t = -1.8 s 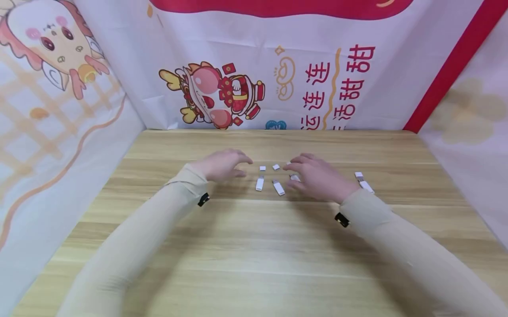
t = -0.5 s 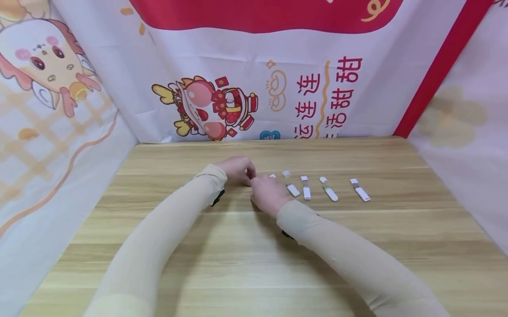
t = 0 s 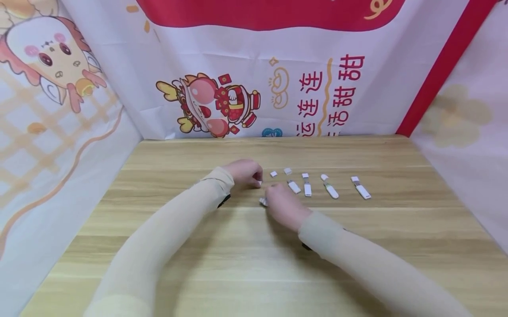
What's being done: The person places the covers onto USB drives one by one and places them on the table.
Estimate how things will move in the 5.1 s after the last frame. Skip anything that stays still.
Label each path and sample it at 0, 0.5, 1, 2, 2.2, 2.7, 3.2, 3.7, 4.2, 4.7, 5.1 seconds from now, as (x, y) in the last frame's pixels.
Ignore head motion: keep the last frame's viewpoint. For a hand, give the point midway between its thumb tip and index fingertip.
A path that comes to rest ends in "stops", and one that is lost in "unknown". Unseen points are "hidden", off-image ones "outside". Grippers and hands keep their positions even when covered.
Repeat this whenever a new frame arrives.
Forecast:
white USB drive: (264, 202) (294, 214) (304, 220) (294, 236) (292, 237) (288, 239) (284, 239) (283, 242) (282, 240) (280, 239) (277, 241)
white USB cap: (260, 182) (256, 195) (259, 218) (267, 240) (268, 240) (271, 240) (273, 241) (273, 244) (273, 241) (270, 238) (267, 241)
left hand: (256, 184) (254, 198) (258, 220) (266, 241) (267, 241) (270, 241) (271, 242) (271, 244) (272, 241) (267, 240) (264, 243)
right hand: (264, 202) (293, 217) (303, 221) (295, 238) (292, 239) (287, 240) (283, 242) (282, 243) (279, 240) (277, 239) (274, 241)

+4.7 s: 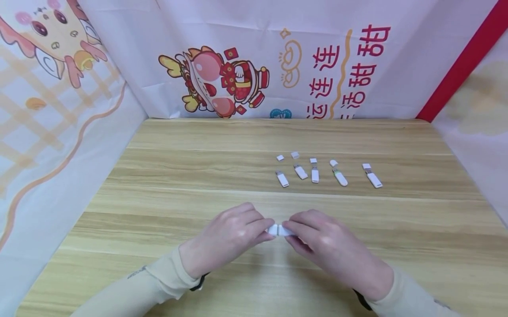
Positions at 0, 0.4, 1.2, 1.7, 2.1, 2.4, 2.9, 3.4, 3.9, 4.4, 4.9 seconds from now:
white USB drive: (284, 231) (280, 232) (275, 230) (272, 229) (270, 231) (268, 230) (265, 213) (257, 182) (249, 159) (251, 154) (254, 156)
white USB cap: (273, 230) (270, 232) (266, 230) (264, 230) (262, 231) (261, 230) (257, 214) (249, 183) (244, 159) (247, 154) (251, 156)
left hand: (270, 230) (267, 233) (262, 231) (261, 230) (258, 231) (257, 229) (255, 216) (249, 185) (242, 163) (245, 156) (246, 157)
right hand: (280, 230) (278, 232) (275, 230) (271, 228) (269, 230) (268, 229) (263, 215) (253, 186) (246, 161) (249, 154) (253, 155)

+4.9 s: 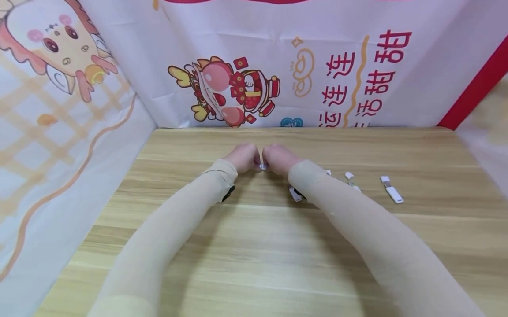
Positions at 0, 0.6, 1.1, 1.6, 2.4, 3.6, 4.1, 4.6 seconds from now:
white USB drive: (296, 195) (296, 195) (296, 195) (296, 195) (300, 197) (313, 202) (322, 219) (327, 248)
white USB cap: (292, 171) (292, 171) (292, 171) (292, 171) (292, 171) (290, 179) (286, 213) (285, 245)
left hand: (256, 168) (257, 167) (256, 168) (259, 159) (289, 171) (286, 181) (281, 211) (280, 238)
right hand: (263, 165) (261, 162) (263, 163) (280, 150) (293, 192) (308, 206) (315, 220) (317, 242)

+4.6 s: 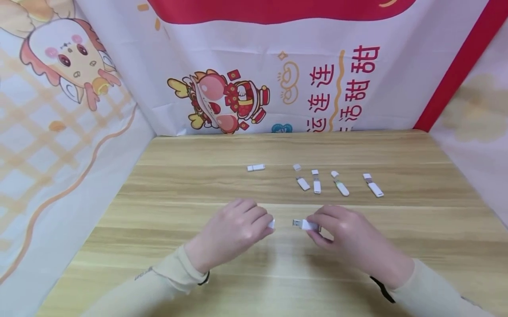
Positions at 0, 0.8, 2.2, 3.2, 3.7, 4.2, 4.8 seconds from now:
white USB drive: (306, 225) (297, 240) (292, 249) (289, 236) (284, 232) (282, 234) (280, 226)
white USB cap: (271, 225) (272, 241) (281, 249) (280, 238) (275, 234) (276, 236) (274, 229)
left hand: (268, 223) (268, 239) (279, 249) (277, 238) (273, 234) (273, 236) (273, 229)
right hand: (301, 226) (295, 242) (289, 248) (286, 236) (282, 231) (281, 234) (273, 225)

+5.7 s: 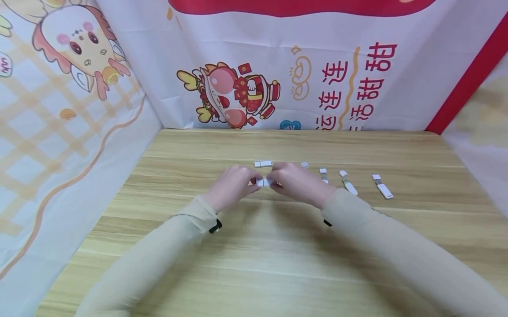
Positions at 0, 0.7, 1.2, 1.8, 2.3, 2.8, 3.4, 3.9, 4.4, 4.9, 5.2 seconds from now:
white USB drive: (267, 182) (259, 172) (262, 171) (264, 172) stops
white USB cap: (260, 183) (254, 173) (257, 172) hidden hidden (257, 173) hidden hidden hidden hidden hidden
translucent USB cap: (305, 165) (305, 165) (305, 165) (305, 165) (305, 165) (305, 165) (305, 165) (309, 165) (304, 168) (297, 173) (298, 180)
left hand: (259, 185) (250, 175) (253, 172) (252, 171) (252, 172) (252, 174) (298, 163) (304, 165) (299, 170) (291, 175) (292, 181)
right hand: (265, 187) (257, 173) (263, 171) (266, 171) (266, 171) (273, 173) (317, 173) (311, 183) (311, 184) (311, 187) (313, 191)

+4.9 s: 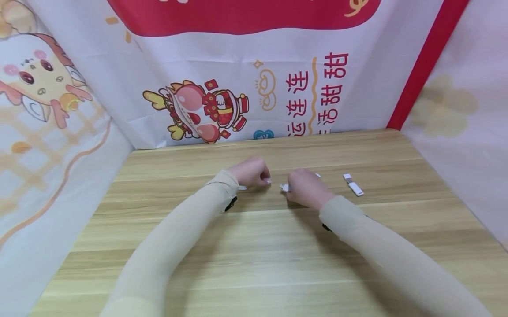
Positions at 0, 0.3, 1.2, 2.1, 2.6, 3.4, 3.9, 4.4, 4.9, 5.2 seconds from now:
wide white USB drive: (286, 188) (287, 192) (278, 228) (272, 222) (272, 218) (266, 224) (266, 225) (265, 230) (263, 232) (258, 227)
translucent USB cap: (268, 180) (269, 188) (259, 228) (262, 224) (262, 219) (257, 226) (256, 227) (255, 230) (255, 233) (251, 228)
left hand: (266, 183) (266, 189) (259, 228) (261, 227) (259, 223) (256, 228) (255, 229) unknown
right hand: (285, 193) (286, 196) (274, 231) (268, 223) (266, 220) (259, 224) (259, 226) (260, 227) (260, 235) (255, 231)

